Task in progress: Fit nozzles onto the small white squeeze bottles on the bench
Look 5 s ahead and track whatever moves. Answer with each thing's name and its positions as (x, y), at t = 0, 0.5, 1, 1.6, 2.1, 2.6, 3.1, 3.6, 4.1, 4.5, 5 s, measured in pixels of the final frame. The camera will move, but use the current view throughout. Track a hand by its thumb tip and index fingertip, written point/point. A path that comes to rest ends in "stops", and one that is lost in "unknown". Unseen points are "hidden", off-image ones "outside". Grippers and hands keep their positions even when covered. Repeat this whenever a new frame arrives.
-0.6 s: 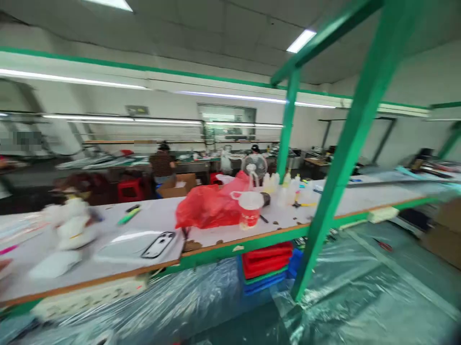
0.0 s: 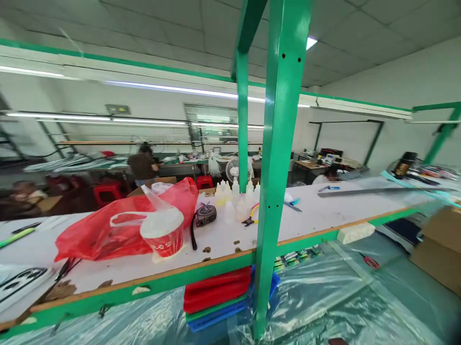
squeeze bottle with orange residue: (243, 209) (241, 208) (239, 208) (239, 209) (271, 208) (301, 206) stops

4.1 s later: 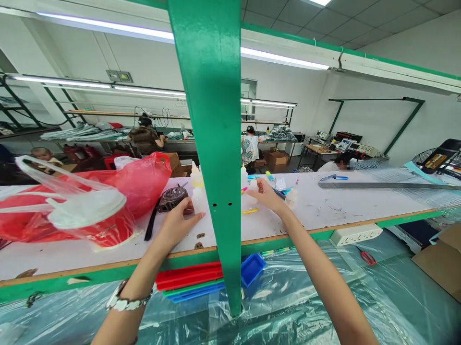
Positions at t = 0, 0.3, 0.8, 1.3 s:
right hand: (247, 187)/(247, 182) (249, 189)/(249, 185) (252, 185)/(254, 178) (230, 180)/(233, 171)

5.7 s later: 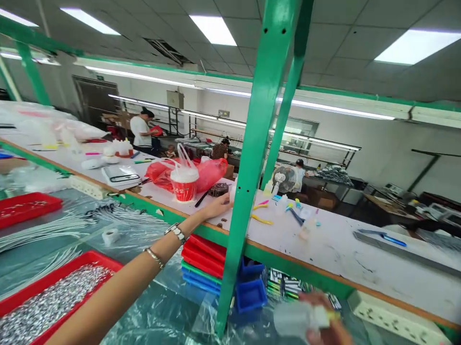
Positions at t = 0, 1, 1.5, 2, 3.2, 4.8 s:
white squeeze bottle with yellow nozzle: (299, 319) (343, 277) hidden hidden (226, 205) (220, 207)
left hand: (240, 199)/(242, 196) (239, 198)/(240, 197) (238, 198)/(239, 195) (238, 196)/(239, 193) (223, 205)/(225, 205) (225, 158)/(231, 157)
right hand: (307, 295)/(301, 278) (369, 209)/(283, 206) unknown

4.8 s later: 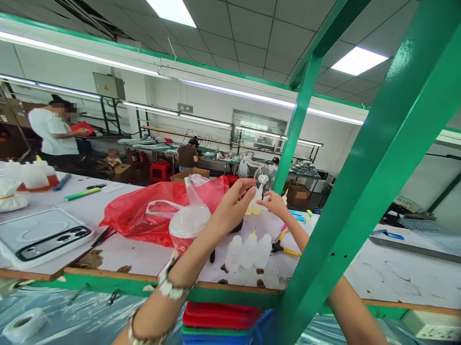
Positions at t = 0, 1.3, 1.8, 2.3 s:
left hand: (253, 187)/(255, 183) (253, 194)/(248, 188) (255, 205)/(250, 198) (256, 207)/(252, 201)

